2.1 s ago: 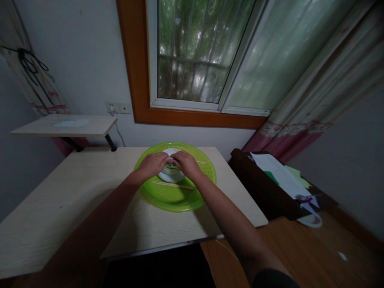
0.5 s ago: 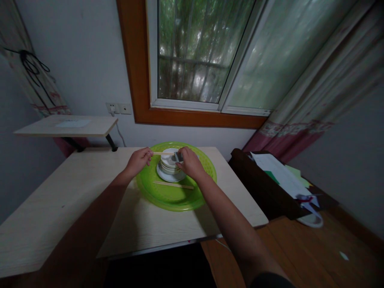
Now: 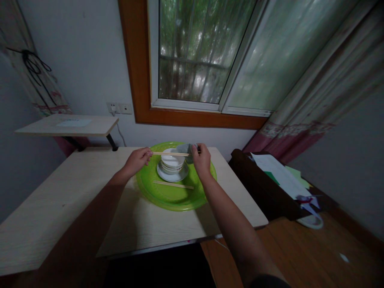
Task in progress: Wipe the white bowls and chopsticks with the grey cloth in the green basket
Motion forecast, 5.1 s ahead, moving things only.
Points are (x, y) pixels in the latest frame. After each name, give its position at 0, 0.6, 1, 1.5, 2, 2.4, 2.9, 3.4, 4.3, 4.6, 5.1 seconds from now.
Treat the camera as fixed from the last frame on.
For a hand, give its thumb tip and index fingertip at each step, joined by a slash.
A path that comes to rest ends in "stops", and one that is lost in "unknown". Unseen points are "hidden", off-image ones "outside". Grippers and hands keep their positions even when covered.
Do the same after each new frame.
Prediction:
pair of wooden chopsticks: (169, 154) (169, 156) (168, 157) (163, 156) (167, 158) (170, 156) (173, 161) (178, 157) (186, 160) (185, 159) (177, 156)
small grey cloth: (186, 151) (179, 159) (179, 159) (180, 159) (177, 161) (179, 158) (178, 154) (175, 159) (172, 161) (172, 161) (176, 158)
left hand: (152, 153)/(150, 159) (154, 152)/(152, 157) (152, 153)/(151, 158) (145, 154)/(144, 158) (152, 155)/(152, 159) (156, 153)/(156, 157) (159, 156)/(159, 160) (162, 153)/(164, 155) (169, 161)/(169, 163) (169, 161)/(169, 162) (164, 155)/(164, 156)
right hand: (194, 146)/(193, 147) (180, 154)/(177, 159) (178, 161)/(176, 158) (180, 160)/(178, 158) (177, 162)/(175, 160) (178, 158)/(176, 158) (181, 152)/(179, 152) (176, 159)/(175, 158) (174, 162)/(172, 160) (174, 162)/(171, 160) (178, 158)/(176, 157)

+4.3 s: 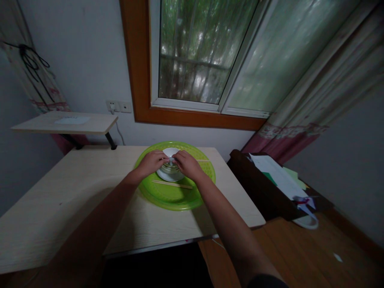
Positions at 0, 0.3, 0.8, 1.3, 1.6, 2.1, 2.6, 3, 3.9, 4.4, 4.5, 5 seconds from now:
pair of wooden chopsticks: (185, 159) (185, 159) (176, 156) (181, 158) (180, 158) (176, 154) (178, 154) (177, 152) (177, 151) (180, 157) (177, 155) (168, 141)
small grey cloth: (172, 161) (171, 160) (175, 157) (173, 159) (171, 159) (179, 156) (177, 156) (184, 155) (184, 153) (173, 158) (178, 155) (193, 152)
left hand: (168, 160)/(168, 162) (168, 160)/(169, 161) (164, 154)/(163, 155) (168, 158)/(168, 159) (166, 158)/(167, 159) (162, 153)/(164, 155) (162, 154)/(164, 156) (159, 151)/(161, 154) (157, 150)/(158, 154) (165, 156)/(165, 158) (162, 153)/(163, 156) (154, 148)/(156, 152)
right hand: (173, 161)/(171, 159) (173, 161)/(171, 159) (177, 157)/(175, 156) (176, 159)/(173, 157) (173, 160)/(172, 157) (181, 156)/(180, 154) (179, 156)/(177, 154) (186, 153)/(184, 152) (185, 152)/(184, 151) (175, 159)/(173, 156) (179, 156)/(177, 154) (197, 145)/(195, 146)

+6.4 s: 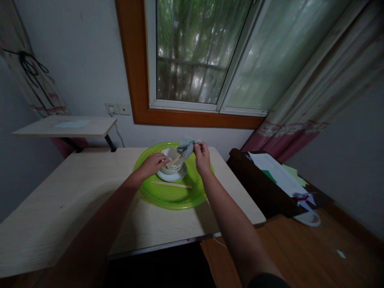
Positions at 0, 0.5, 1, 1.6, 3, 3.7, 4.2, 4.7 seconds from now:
small grey cloth: (187, 148) (182, 152) (172, 160) (182, 154) (176, 158) (184, 152) (171, 159) (182, 154)
left hand: (169, 161)/(170, 163) (168, 157)/(169, 156) (168, 160)/(169, 162) (159, 152)/(160, 156) (166, 159)/(168, 160) (160, 154)/(162, 155) (165, 159)/(167, 160) (159, 153)/(162, 154)
right hand: (196, 144)/(195, 145) (183, 150)/(181, 149) (173, 161)/(171, 159) (184, 155)/(183, 154) (177, 158)/(177, 156) (185, 153)/(185, 151) (172, 161)/(172, 158) (184, 154)/(183, 153)

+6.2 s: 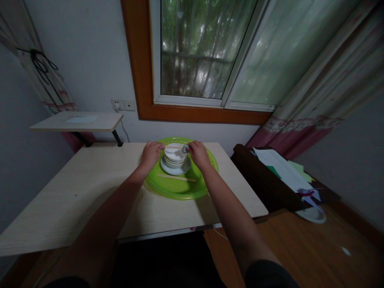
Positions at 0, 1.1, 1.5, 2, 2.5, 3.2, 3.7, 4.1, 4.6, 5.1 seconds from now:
pair of wooden chopsticks: (181, 148) (184, 152) (180, 147) (180, 146) (183, 149) (182, 147) (183, 151) (187, 152) (182, 148) (185, 150)
small grey cloth: (185, 149) (176, 153) (188, 147) (188, 145) (189, 149) (199, 141) (186, 152) (178, 154) (188, 148) (179, 151)
left hand: (163, 147)/(165, 147) (168, 152)/(171, 152) (162, 146)/(166, 146) (160, 146)/(164, 147) (166, 150)/(168, 153) (166, 150)/(167, 154) (167, 152)/(168, 155) (169, 155)/(171, 156) (166, 151)/(168, 151) (168, 153)/(171, 153)
right hand: (188, 148)/(187, 146) (178, 153)/(176, 151) (190, 145)/(188, 145) (193, 142)/(192, 142) (189, 147)/(188, 144) (202, 139)/(200, 138) (184, 152)/(183, 151) (178, 156)/(176, 154) (188, 148)/(187, 146) (180, 154)/(178, 151)

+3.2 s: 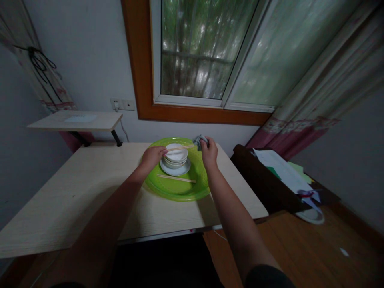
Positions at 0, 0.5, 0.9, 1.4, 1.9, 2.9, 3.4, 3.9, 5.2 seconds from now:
pair of wooden chopsticks: (182, 147) (183, 151) (187, 153) (182, 149) (185, 151) (183, 149) (186, 152) (182, 148) (182, 149)
small grey cloth: (199, 142) (186, 152) (178, 155) (188, 149) (179, 151) (188, 148) (176, 154) (188, 148) (187, 147)
right hand: (202, 140)/(201, 139) (185, 153)/(183, 151) (178, 157)/(176, 154) (188, 149)/(187, 147) (180, 154)/(178, 151) (190, 149)/(185, 146) (179, 155)/(176, 153) (191, 148)/(186, 145) (189, 149)/(185, 147)

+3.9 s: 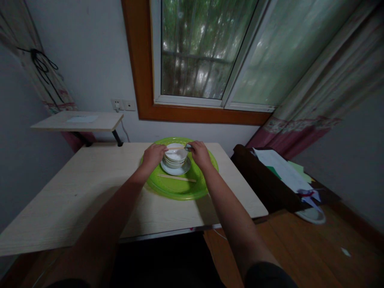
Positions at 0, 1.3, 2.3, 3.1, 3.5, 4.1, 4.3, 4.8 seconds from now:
pair of wooden chopsticks: (182, 148) (182, 149) (184, 145) (183, 164) (184, 158) (187, 166) (187, 166) (187, 159)
small grey cloth: (188, 147) (187, 147) (187, 156) (187, 164) (188, 159) (191, 158) (194, 155) (181, 153)
left hand: (165, 150)/(167, 151) (166, 150)/(168, 152) (172, 156)/(173, 156) (170, 151)/(174, 144) (170, 152)/(173, 153) (173, 158)/(174, 161) stops
right hand: (191, 148)/(186, 145) (189, 148)/(185, 147) (185, 147)/(184, 149) (179, 158)/(179, 160) (182, 154)/(181, 153) (193, 144)/(197, 145) (199, 142)/(203, 144) (178, 152)/(182, 152)

